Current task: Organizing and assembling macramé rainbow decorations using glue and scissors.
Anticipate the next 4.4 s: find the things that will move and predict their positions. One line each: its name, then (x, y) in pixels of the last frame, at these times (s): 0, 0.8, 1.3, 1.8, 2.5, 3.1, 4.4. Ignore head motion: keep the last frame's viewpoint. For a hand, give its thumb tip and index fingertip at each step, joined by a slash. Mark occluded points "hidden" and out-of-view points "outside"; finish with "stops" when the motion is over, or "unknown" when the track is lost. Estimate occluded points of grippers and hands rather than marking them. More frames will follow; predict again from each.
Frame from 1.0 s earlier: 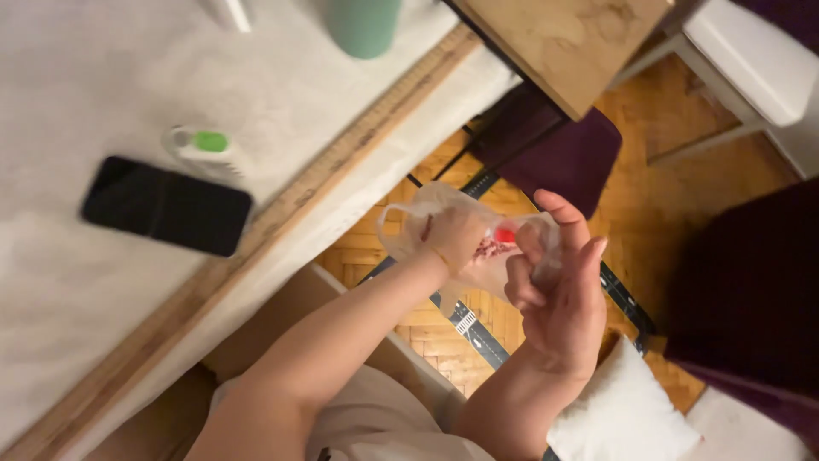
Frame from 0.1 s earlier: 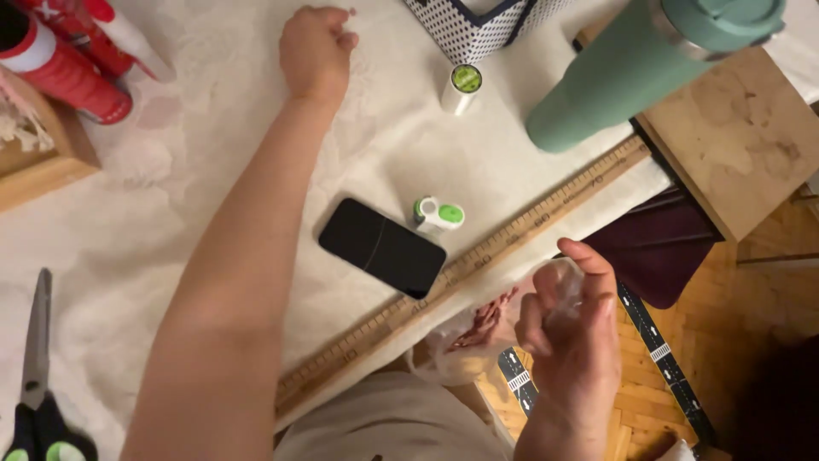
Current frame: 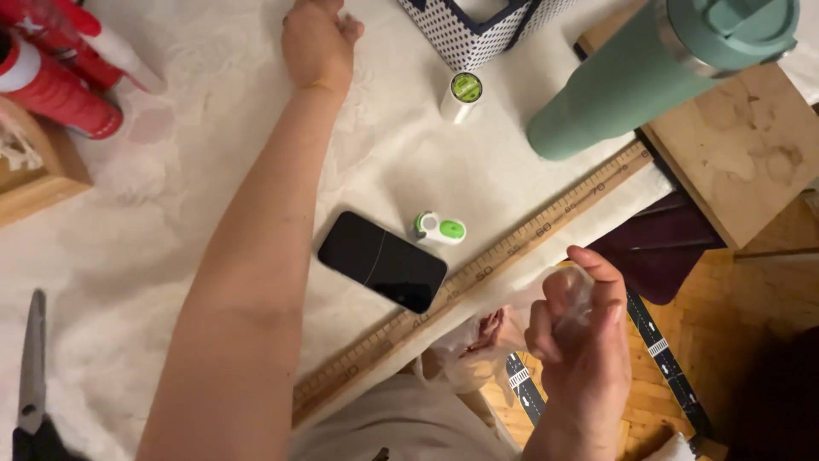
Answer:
clear plastic bag of pink yarn scraps: (486, 336) (518, 346) (549, 390) (492, 375) outside outside (177, 108)
left hand: (352, 27)/(345, 7) (502, 342)/(507, 333) (530, 366)/(532, 359) (407, 373)/(413, 366) outside outside (7, 137)/(90, 78)
right hand: (619, 308)/(577, 253) (650, 345)/(582, 289) (702, 417)/(622, 340) (655, 383)/(628, 329) (414, 450)/(411, 409) (280, 457)/(261, 430) (154, 3)/outside

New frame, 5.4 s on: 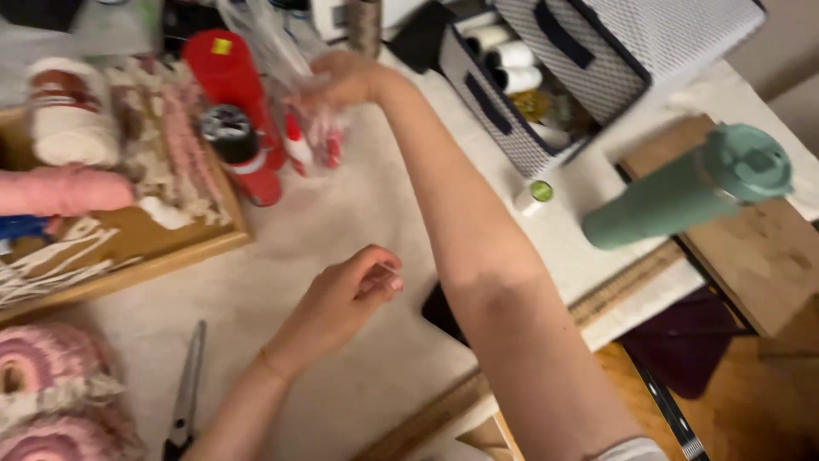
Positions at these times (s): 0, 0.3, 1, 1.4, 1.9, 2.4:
clear plastic bag of pink yarn scraps: (305, 102) (337, 79) stops
left hand: (397, 275)/(395, 268) (489, 192)/(479, 180) (480, 34)/(484, 57) outside/(577, 5) (568, 67)/(571, 53) (516, 125)/(511, 133)
right hand: (303, 101)/(311, 73) (504, 48)/(501, 41) (563, 88)/(563, 111) (604, 89)/(605, 105) (606, 93)/(612, 48) (575, 74)/(574, 58)

